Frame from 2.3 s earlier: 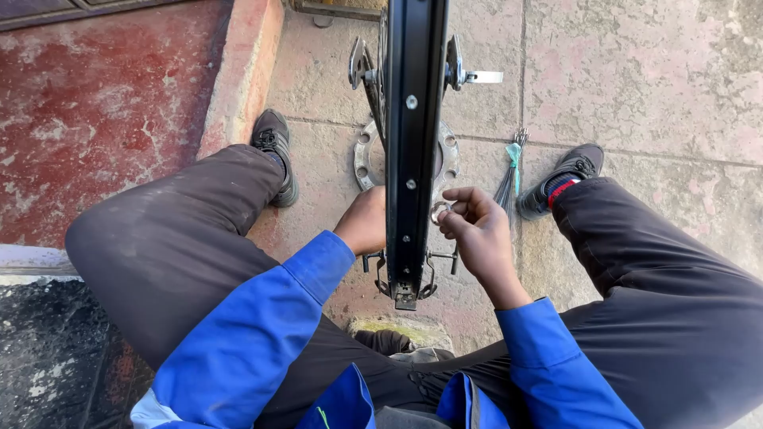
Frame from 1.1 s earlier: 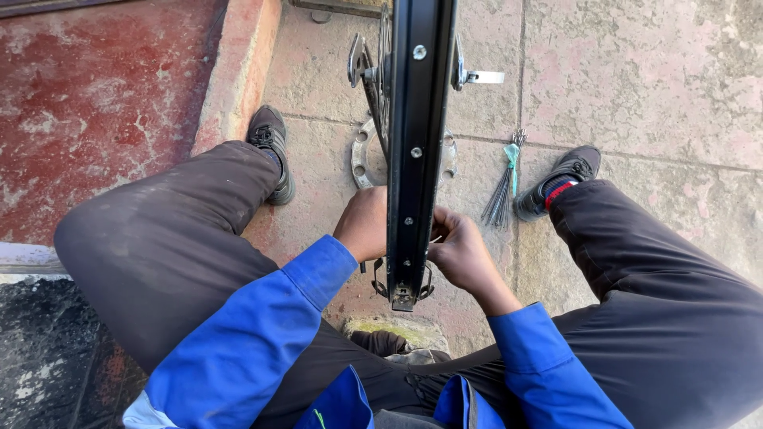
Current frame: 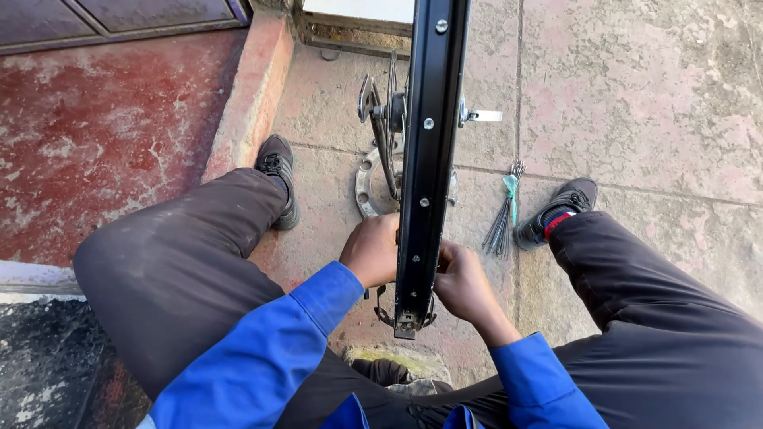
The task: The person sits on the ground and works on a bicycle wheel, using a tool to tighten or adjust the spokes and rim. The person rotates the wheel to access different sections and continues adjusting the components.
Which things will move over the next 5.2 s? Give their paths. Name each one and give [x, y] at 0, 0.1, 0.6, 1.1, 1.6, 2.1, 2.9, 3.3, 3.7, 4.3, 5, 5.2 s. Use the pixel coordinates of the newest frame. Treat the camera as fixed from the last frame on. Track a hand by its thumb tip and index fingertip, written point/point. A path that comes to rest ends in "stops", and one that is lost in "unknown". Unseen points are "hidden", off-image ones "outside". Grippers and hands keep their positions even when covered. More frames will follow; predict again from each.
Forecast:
black bicycle wheel: [427, 161] [429, 158] [430, 153] [417, 163] [422, 164] [427, 167] [415, 165] [427, 165] [415, 162] [424, 163] [414, 162] [410, 162]
left hand: [422, 237]/[402, 251] [422, 233]/[401, 249] [419, 234]/[405, 249] [414, 232]/[397, 247] [411, 236]/[402, 249] [414, 237]/[406, 247] [414, 243]/[403, 243] [409, 242]/[395, 243] [415, 244]/[401, 247] [414, 243]/[403, 244] [413, 227]/[407, 230] [413, 236]/[408, 233]
right hand: [401, 274]/[414, 275] [408, 274]/[418, 273] [421, 265]/[420, 261] [417, 263]/[418, 261] [413, 263]/[416, 258] [416, 269]/[425, 268] [412, 270]/[416, 267] [432, 265]/[438, 274] [422, 265]/[430, 274] [413, 268]/[424, 269] [429, 260]/[420, 251] [419, 264]/[416, 257]

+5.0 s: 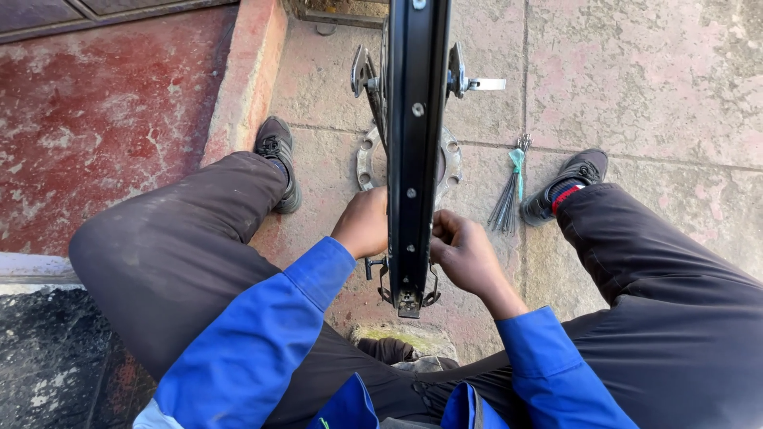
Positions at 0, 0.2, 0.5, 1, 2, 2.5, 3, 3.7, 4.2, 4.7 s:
left hand: [413, 212]/[408, 215] [413, 221]/[408, 219] [413, 222]/[407, 220] [411, 224]/[402, 221] [418, 229]/[402, 230] [412, 226]/[400, 236] [413, 211]/[402, 228] [417, 209]/[408, 221] stops
right hand: [430, 246]/[421, 236] [420, 250]/[417, 243] [408, 250]/[415, 249] [401, 253]/[404, 237] [417, 254]/[420, 260] [419, 248]/[425, 257] [407, 258]/[413, 264] [429, 242]/[425, 227] [418, 250]/[413, 234] [413, 251]/[416, 244]

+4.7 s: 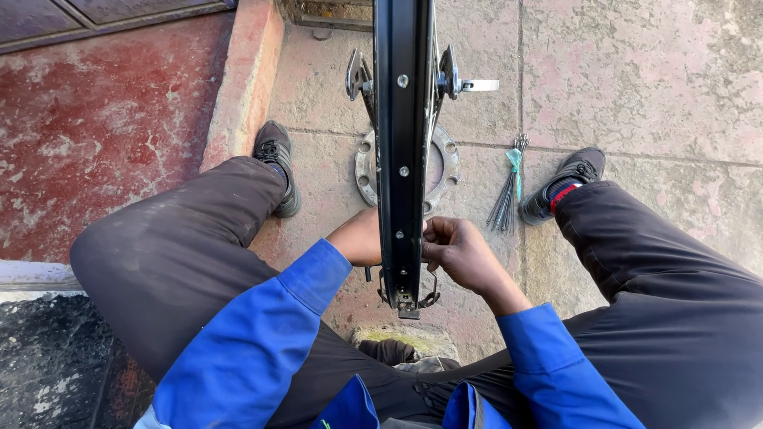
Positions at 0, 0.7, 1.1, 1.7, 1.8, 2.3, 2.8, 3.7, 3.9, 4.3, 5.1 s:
round silver spoke wrench: hidden hidden hidden hidden hidden hidden hidden [432, 229] [432, 230] [419, 246] hidden
left hand: [416, 214]/[410, 219] [422, 225]/[418, 223] [423, 226]/[420, 222] [420, 229]/[419, 220] [421, 230]/[422, 219] [420, 231]/[422, 217] [421, 230]/[423, 212] [390, 206]/[391, 188] [406, 208]/[405, 189] stops
right hand: [413, 251]/[416, 244] [405, 253]/[414, 251] [417, 246]/[426, 253] [400, 253]/[414, 240] [401, 254]/[416, 238] [406, 252]/[421, 254] [404, 258]/[414, 258] [434, 231]/[427, 218] [428, 230]/[425, 219] [414, 246]/[412, 237] [408, 247]/[412, 251]

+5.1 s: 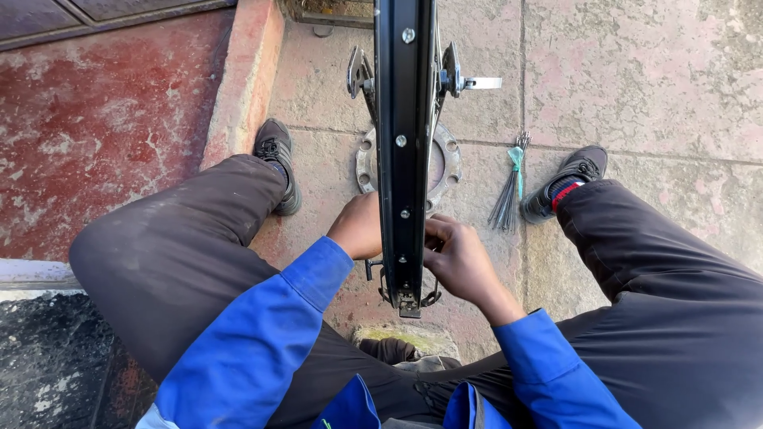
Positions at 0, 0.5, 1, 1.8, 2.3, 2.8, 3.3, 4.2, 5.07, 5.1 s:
black bicycle wheel: [403, 145] [396, 144] [395, 145] [391, 146] [390, 146] [390, 145] [387, 144] [392, 148] stops
left hand: [407, 212]/[406, 193] [404, 212]/[404, 195] [404, 212]/[404, 195] [406, 212]/[406, 196] [406, 214]/[406, 198] [407, 213]/[407, 198] [409, 215]/[409, 199] [407, 218]/[408, 204] stops

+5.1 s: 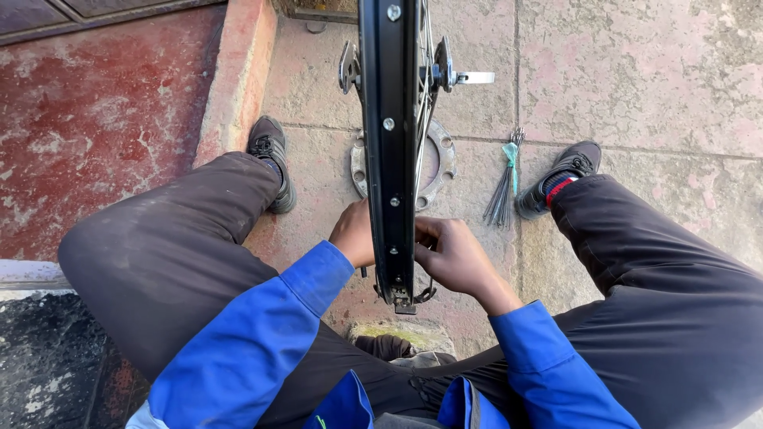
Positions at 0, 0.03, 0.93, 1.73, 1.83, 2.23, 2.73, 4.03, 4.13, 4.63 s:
right hand: [405, 250]/[410, 253] [405, 250]/[410, 253] [399, 256]/[413, 259] [422, 239]/[419, 228] [418, 242]/[418, 231] [411, 248]/[416, 243] [414, 250]/[414, 249] [426, 234]/[435, 230] [427, 233]/[437, 229] [438, 227]/[442, 229]

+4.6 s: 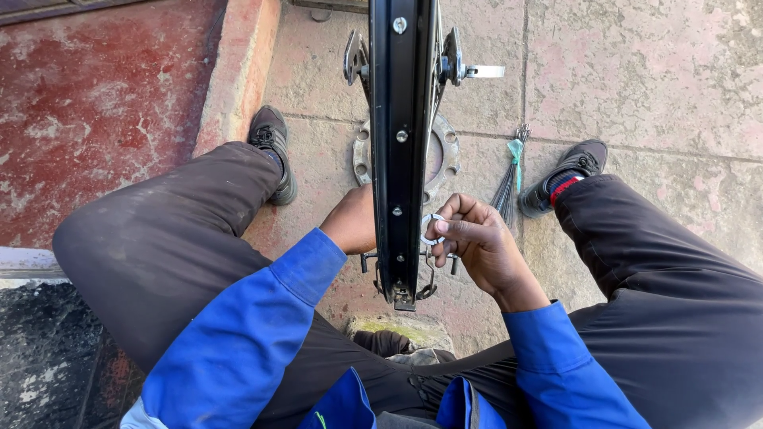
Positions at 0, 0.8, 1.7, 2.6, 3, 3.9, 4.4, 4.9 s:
round silver spoke wrench: [433, 229] [437, 231] [433, 221] [421, 245] [421, 244] hidden hidden hidden
right hand: [440, 222]/[444, 224] [452, 224]/[451, 226] [430, 216]/[424, 218] [419, 245]/[415, 237] [412, 248]/[410, 237] [421, 246]/[418, 260] [409, 249]/[417, 256] [403, 254]/[412, 257]

